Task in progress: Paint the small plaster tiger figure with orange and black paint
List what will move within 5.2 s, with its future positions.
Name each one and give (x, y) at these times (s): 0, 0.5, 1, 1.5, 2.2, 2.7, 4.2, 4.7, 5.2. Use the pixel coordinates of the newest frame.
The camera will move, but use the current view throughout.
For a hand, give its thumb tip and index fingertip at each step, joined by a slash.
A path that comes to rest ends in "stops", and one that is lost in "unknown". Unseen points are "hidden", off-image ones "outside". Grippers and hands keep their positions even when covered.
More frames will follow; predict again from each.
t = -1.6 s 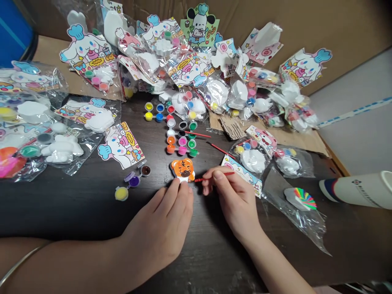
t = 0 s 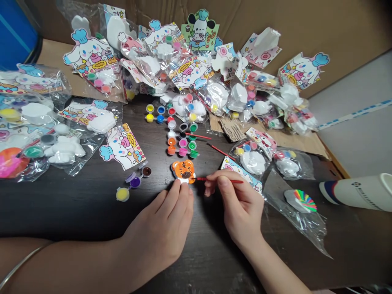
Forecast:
thin red paintbrush: (219, 180) (220, 183) (219, 183) (216, 187) (220, 188) (215, 187) (219, 186) (212, 185) (224, 184)
left hand: (180, 214)/(191, 193) (183, 216)/(190, 193) (182, 214)/(192, 192) (179, 214)/(190, 192) (177, 215)/(191, 193) (177, 215)/(191, 194) (181, 219)/(191, 199) (174, 208)/(179, 194) (176, 207)/(180, 211)
right hand: (218, 174)/(206, 180) (221, 180)/(211, 189) (218, 183)/(210, 191) (216, 185)/(207, 195) (217, 184)/(208, 193) (218, 179)/(208, 188) (221, 181)/(210, 186) (212, 181)/(202, 187) (222, 179)/(214, 186)

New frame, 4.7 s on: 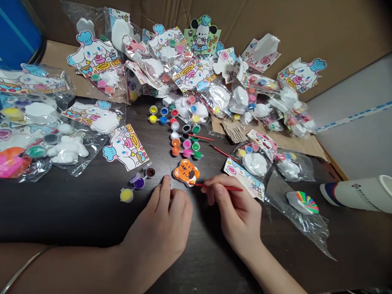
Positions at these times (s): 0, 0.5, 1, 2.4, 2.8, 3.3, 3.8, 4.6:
thin red paintbrush: (217, 186) (229, 184) (227, 185) (223, 182) (220, 187) (222, 183) (224, 182) (218, 188)
left hand: (179, 209)/(183, 195) (181, 209)/(184, 212) (185, 204)/(183, 202) (183, 206)/(183, 206) (183, 206)/(183, 205) (183, 207)/(183, 206) (181, 207)/(182, 208) (182, 206)/(183, 204)
right hand: (217, 181)/(207, 187) (227, 180)/(219, 186) (226, 181)/(216, 186) (219, 181)/(212, 187) stops

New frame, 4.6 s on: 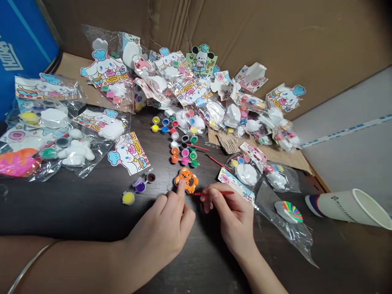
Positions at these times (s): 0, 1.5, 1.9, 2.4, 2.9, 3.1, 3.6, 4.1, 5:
thin red paintbrush: (213, 194) (187, 146) (218, 187) (219, 181) (219, 184) (217, 183) (215, 180) (215, 182) (217, 193)
right hand: (213, 186)/(206, 194) (177, 143)/(177, 155) (220, 177)/(215, 188) (214, 180)/(209, 190) (213, 183)/(208, 191) (215, 180)/(209, 188) (211, 177)/(206, 184) (212, 177)/(207, 182) (209, 188)/(204, 197)

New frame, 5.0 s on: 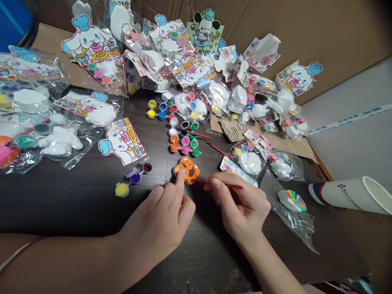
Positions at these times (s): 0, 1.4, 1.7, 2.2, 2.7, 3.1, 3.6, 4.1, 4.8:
thin red paintbrush: (219, 184) (221, 172) (216, 166) (216, 166) (219, 164) (222, 166) (219, 168) (225, 174) (221, 172)
left hand: (174, 202)/(178, 204) (175, 201)/(178, 203) (176, 201)/(179, 202) (177, 202)/(179, 201) (176, 202)/(178, 204) (177, 201)/(178, 206) (179, 200)/(185, 190) (176, 200)/(186, 190) (177, 201)/(185, 195)
right hand: (211, 178)/(205, 188) (217, 163)/(211, 172) (214, 161)/(209, 169) (211, 163)/(206, 172) (214, 162)/(209, 169) (216, 161)/(210, 169) (216, 162)/(211, 171) (219, 167)/(215, 179) (216, 167)/(211, 178)

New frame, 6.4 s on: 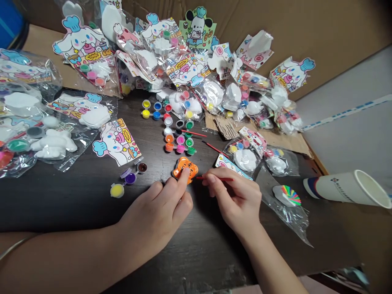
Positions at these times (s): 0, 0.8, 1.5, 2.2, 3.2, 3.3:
thin red paintbrush: (213, 179) (221, 179) (234, 178) (239, 151) (221, 171) (215, 171)
left hand: (176, 198)/(182, 195) (173, 197)/(181, 194) (170, 197)/(178, 183) (175, 195)/(182, 190) (174, 194)/(180, 184) (175, 193)/(180, 184)
right hand: (209, 176)/(205, 186) (216, 176)/(211, 187) (231, 172)/(223, 182) (234, 148)/(224, 153) (219, 167)/(212, 176) (215, 166)/(209, 175)

